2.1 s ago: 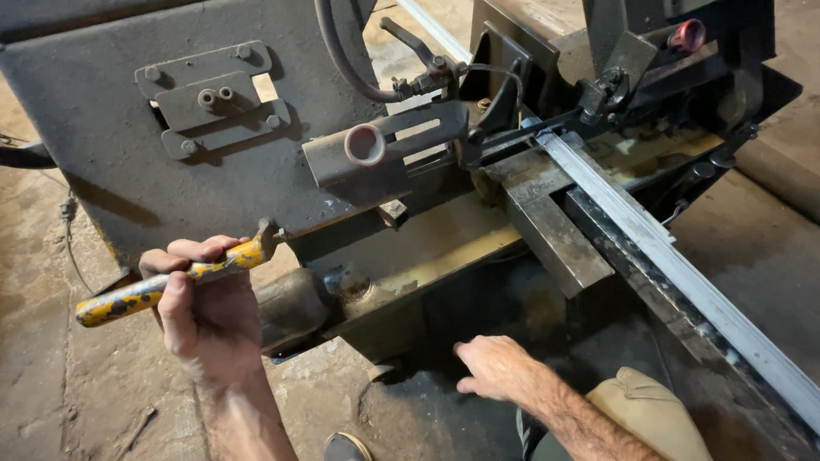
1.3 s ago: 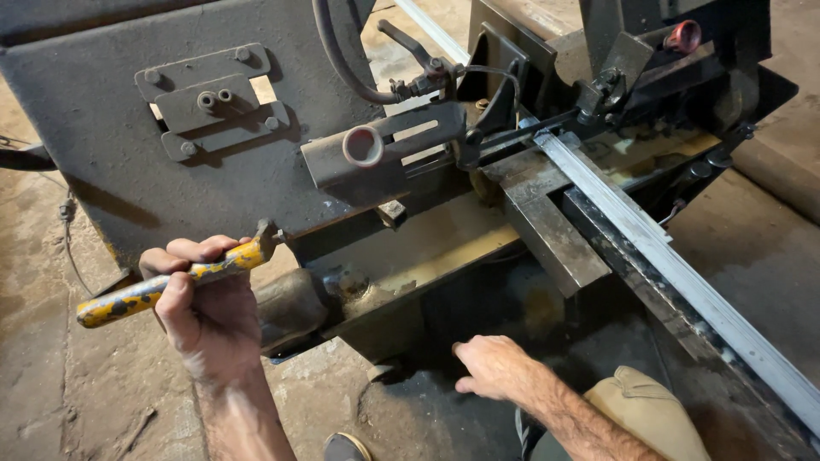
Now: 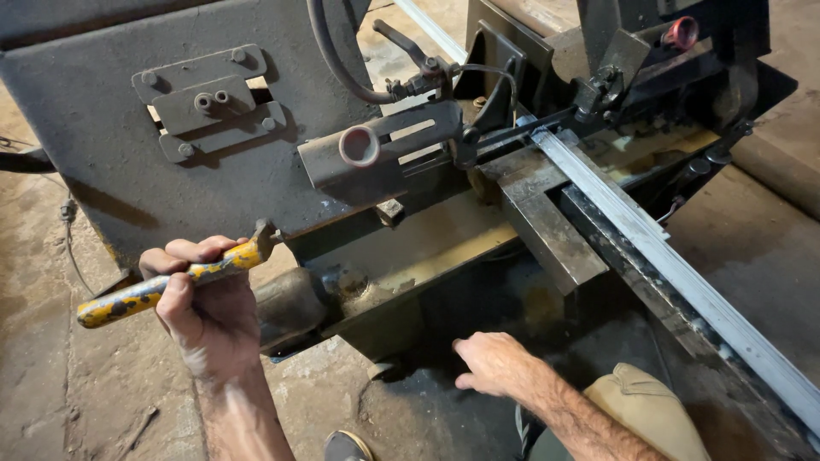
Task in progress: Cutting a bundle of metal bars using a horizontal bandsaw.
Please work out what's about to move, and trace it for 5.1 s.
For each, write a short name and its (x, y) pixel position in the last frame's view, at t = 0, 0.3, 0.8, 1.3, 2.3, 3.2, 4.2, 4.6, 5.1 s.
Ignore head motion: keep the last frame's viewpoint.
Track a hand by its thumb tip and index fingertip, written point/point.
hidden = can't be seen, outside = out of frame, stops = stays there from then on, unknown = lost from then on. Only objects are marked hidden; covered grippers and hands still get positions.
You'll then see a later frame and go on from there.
yellow bandsaw arm handle: (177, 280) (175, 278) (181, 279) (204, 264) (188, 271) stops
left hand: (178, 277)/(185, 276) (175, 275)/(180, 273) (92, 303)/(139, 275) (106, 289)/(169, 294) (106, 293)/(165, 298) (109, 289)/(166, 297) (102, 285)/(165, 287) (113, 279)/(170, 293) (116, 265)/(172, 291)

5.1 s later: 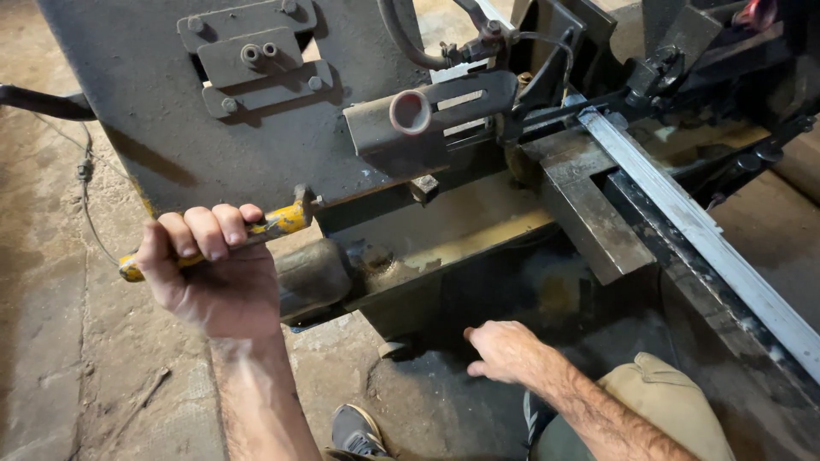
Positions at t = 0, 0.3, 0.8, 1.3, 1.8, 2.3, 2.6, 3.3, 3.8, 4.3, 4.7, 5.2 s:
left hand: (141, 232)/(196, 263) (144, 234)/(198, 263) (146, 234)/(199, 263) (149, 236)/(201, 262) (149, 236)/(201, 264) (151, 236)/(202, 264) (150, 237)/(201, 264) (152, 236)/(203, 265) (154, 235)/(203, 262) (151, 233)/(201, 257) (152, 222)/(193, 243) (148, 223)/(193, 242)

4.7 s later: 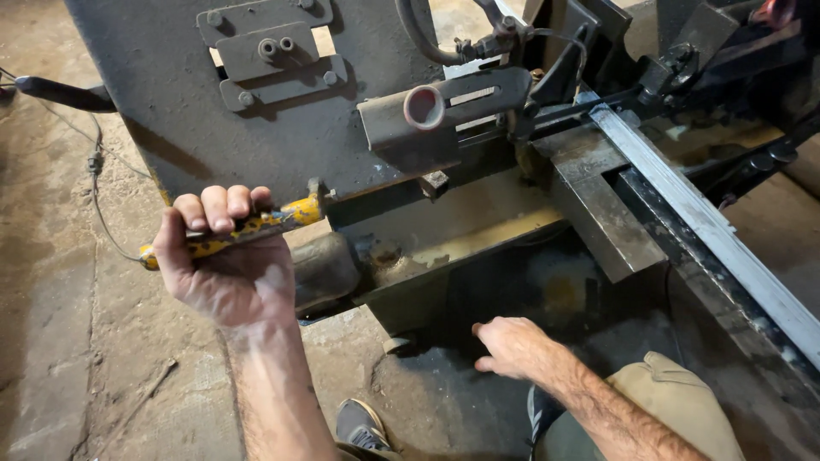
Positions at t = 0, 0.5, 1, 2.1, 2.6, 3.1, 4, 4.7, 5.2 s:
yellow bandsaw arm handle: (233, 232) (232, 231) (229, 234) (230, 234) (217, 238) (217, 238) (222, 238) (227, 236) (228, 235)
left hand: (162, 216)/(202, 237) (158, 216)/(202, 236) (175, 214)/(214, 228) (174, 211)/(213, 224) (149, 237)/(206, 229) (139, 241)/(204, 228) (135, 249)/(211, 230) (142, 247)/(217, 233) (143, 246)/(220, 234)

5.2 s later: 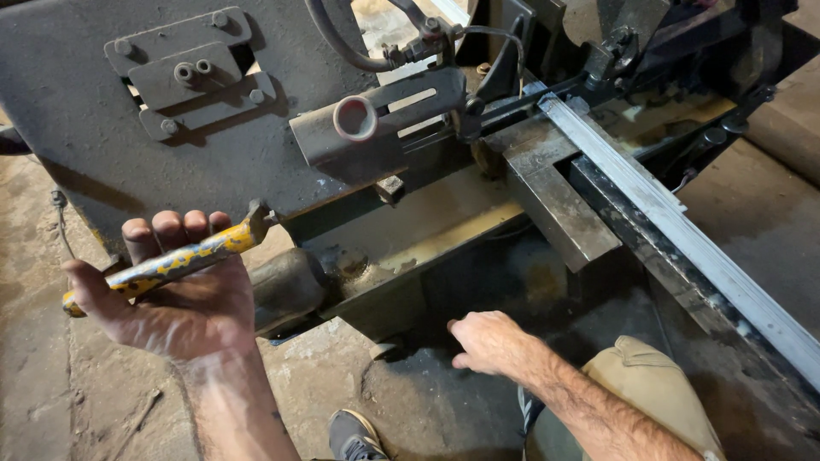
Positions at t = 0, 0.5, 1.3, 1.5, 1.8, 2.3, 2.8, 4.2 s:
left hand: (72, 287)/(157, 264) (72, 287)/(158, 261) (76, 284)/(159, 261) (72, 283)/(155, 258) (72, 281)/(154, 257) (76, 280)/(155, 256) (73, 281)/(153, 251) (68, 281)/(145, 250)

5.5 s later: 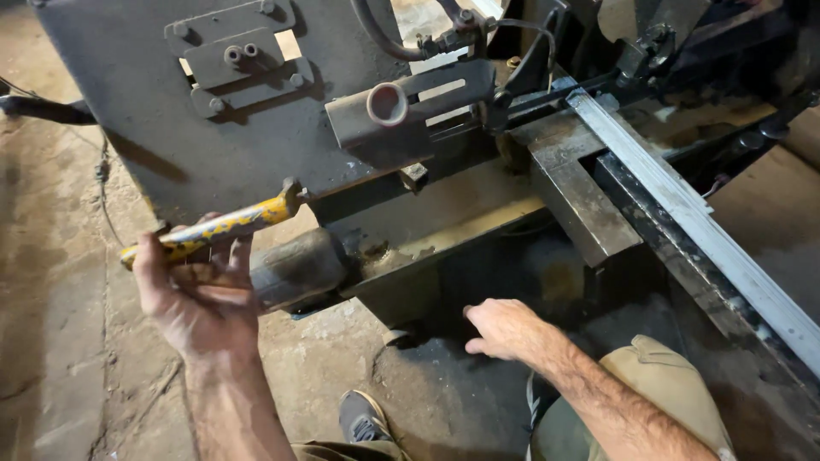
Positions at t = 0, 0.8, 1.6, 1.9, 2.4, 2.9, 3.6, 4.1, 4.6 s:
left hand: (134, 244)/(171, 230) (156, 257)/(147, 233) (113, 250)/(163, 250) (111, 251)/(169, 251) (113, 254)/(170, 255) (119, 255)/(172, 255) (124, 253)/(173, 254) stops

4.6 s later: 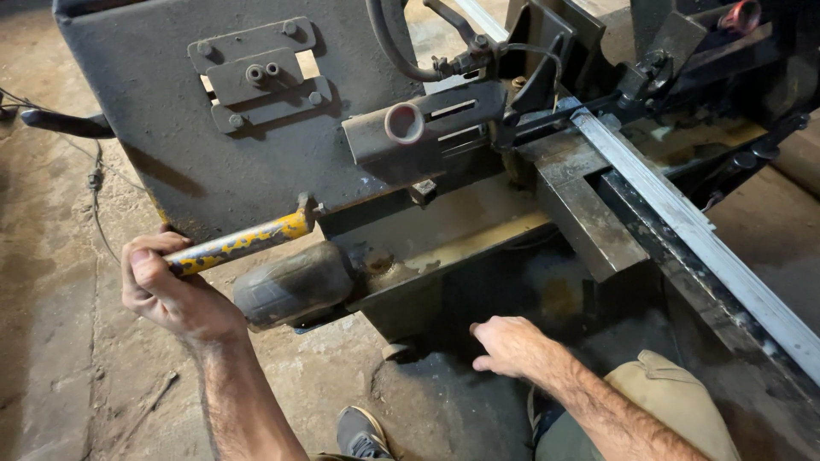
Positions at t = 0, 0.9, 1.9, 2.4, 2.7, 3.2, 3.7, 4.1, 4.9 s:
yellow bandsaw arm handle: (232, 245) (236, 244) (242, 242) (243, 241) (259, 234) (252, 239) stops
left hand: (137, 254)/(185, 256) (144, 254)/(187, 255) (157, 248)/(195, 247) (170, 243)/(199, 239) (183, 223)/(208, 244) (179, 226)/(208, 240) stops

